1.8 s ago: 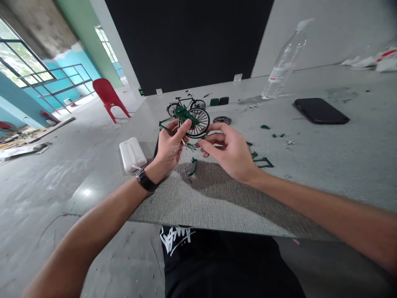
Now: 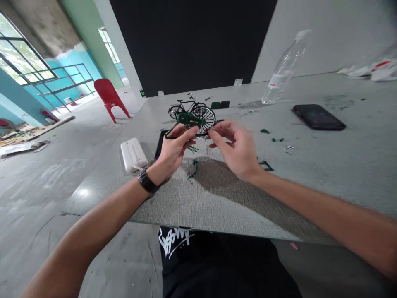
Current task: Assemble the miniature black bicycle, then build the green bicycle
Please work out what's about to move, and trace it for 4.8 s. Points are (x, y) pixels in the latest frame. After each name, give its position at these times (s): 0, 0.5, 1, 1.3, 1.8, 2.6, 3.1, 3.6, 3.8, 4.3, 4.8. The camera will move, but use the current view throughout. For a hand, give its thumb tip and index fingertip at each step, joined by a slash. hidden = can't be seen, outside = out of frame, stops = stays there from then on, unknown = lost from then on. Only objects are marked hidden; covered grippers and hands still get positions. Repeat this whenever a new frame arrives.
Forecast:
left hand: (199, 127)/(190, 132) (203, 130)/(195, 134) (196, 124)/(189, 129) (196, 123)/(188, 130) (190, 118)/(186, 128) (191, 119)/(186, 128) (193, 119)/(187, 130) stops
right hand: (209, 131)/(211, 132) (205, 135)/(206, 135) (215, 127)/(214, 127) (206, 139)/(205, 135) (197, 150)/(198, 146) (196, 148)/(194, 149) (195, 151)/(192, 152) (193, 155)/(192, 159) (193, 155)/(190, 157) (194, 153)/(192, 155) (194, 153)/(191, 154)

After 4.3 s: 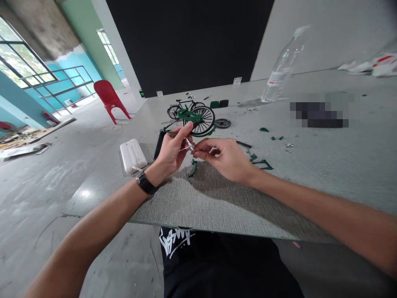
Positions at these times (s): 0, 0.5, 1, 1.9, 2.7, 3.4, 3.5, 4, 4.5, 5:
partly assembled green miniature bicycle: (194, 120) (194, 120) (194, 120) (198, 119) (197, 121) (204, 124) (204, 125) (201, 123) (208, 129) (213, 131)
left hand: (194, 119)/(188, 136) (193, 120)/(187, 135) (192, 120)/(188, 134) (194, 119)/(190, 136) (195, 122)/(191, 133) (204, 126)/(195, 141) (205, 128)/(196, 141) (198, 126)/(198, 140) (206, 130)/(206, 140) (214, 131)/(213, 141)
right hand: (192, 153)/(190, 155) (193, 152)/(190, 154) (194, 150)/(192, 149) (193, 153)/(191, 154) (198, 140)/(196, 137) (217, 151)/(217, 154) (217, 151)/(216, 154) (200, 149)/(202, 151) (213, 150)/(208, 152) (216, 158)/(208, 162)

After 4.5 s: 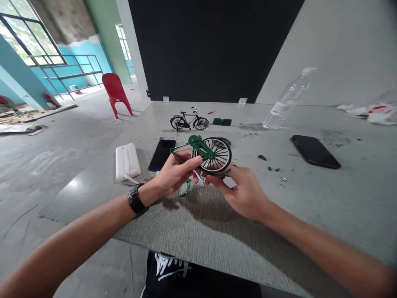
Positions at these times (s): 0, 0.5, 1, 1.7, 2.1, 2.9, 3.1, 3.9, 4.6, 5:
partly assembled green miniature bicycle: (207, 154) (211, 157) (211, 156) (209, 153) (208, 152) (205, 152) (202, 150) (202, 152) (208, 155) (213, 161)
left hand: (204, 157)/(203, 165) (211, 161)/(209, 168) (211, 160)/(210, 166) (210, 157)/(206, 162) (213, 157)/(209, 164) (210, 154)/(207, 161) (208, 154)/(203, 162) (206, 155)/(201, 160) (205, 156)/(203, 165) (210, 162)/(211, 169)
right hand: (208, 175)/(202, 176) (209, 184)/(201, 187) (215, 185)/(212, 184) (218, 182)/(214, 183) (217, 174)/(221, 169) (221, 168)/(235, 164) (219, 168)/(234, 165) (219, 168)/(224, 161) (216, 177)/(221, 172) (222, 173)/(224, 169)

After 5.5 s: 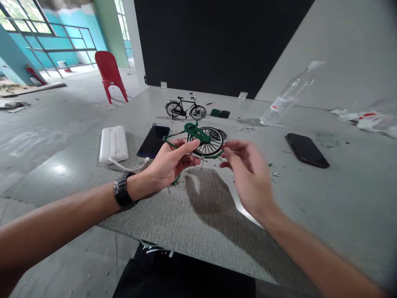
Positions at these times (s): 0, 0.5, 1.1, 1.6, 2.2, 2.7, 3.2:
partly assembled green miniature bicycle: (200, 139) (199, 141) (198, 143) (199, 143) (194, 142) stops
left hand: (202, 140)/(196, 145) (205, 145)/(200, 147) (206, 146)/(202, 149) (206, 148)/(202, 149) (204, 146)/(194, 146) (202, 142)/(194, 145) (202, 143)/(192, 145)
right hand: (224, 147)/(224, 145) (207, 159)/(207, 157) (211, 158)/(209, 158) (211, 155)/(209, 155) (220, 142)/(218, 143) (227, 153)/(229, 154) (261, 143)/(261, 147)

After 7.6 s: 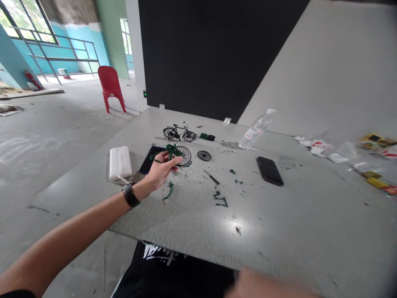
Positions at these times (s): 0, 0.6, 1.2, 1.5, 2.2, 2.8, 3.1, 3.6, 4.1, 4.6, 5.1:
partly assembled green miniature bicycle: (177, 154) (174, 155) (176, 157) (176, 158) (186, 167) (187, 169) (188, 168) (188, 168) (186, 166) (186, 165) (186, 178)
left hand: (183, 157)/(177, 157) (182, 158)/(176, 157) (183, 160)/(178, 159) (183, 160)/(178, 158) (192, 170)/(187, 168) (193, 173)/(191, 174) (194, 172)/(192, 173) (194, 174)/(193, 174) (191, 169)/(190, 173) (191, 169)/(188, 173) (185, 179)/(193, 166)

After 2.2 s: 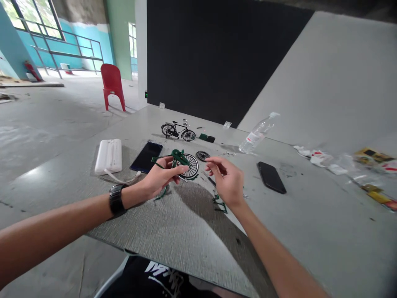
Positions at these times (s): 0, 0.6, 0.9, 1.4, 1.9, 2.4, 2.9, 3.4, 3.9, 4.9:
partly assembled green miniature bicycle: (184, 163) (185, 166) (186, 165) (185, 165) (183, 163) (183, 161) (183, 175) (179, 172) (183, 162) (180, 160)
left hand: (190, 167)/(185, 165) (191, 170)/(188, 172) (192, 170)/(190, 171) (193, 172)/(191, 172) (189, 166)/(188, 171) (190, 166)/(186, 171) (181, 177)/(192, 162) (184, 175)/(190, 164) (189, 168)/(185, 173) (186, 161)/(182, 166)
right hand: (209, 161)/(205, 160) (202, 165)/(198, 165) (200, 165)/(197, 165) (200, 165)/(198, 165) (196, 166)/(194, 166) (211, 163)/(207, 163) (189, 178)/(192, 173) (187, 176)/(188, 174) (186, 175)/(191, 173) (210, 161)/(202, 160)

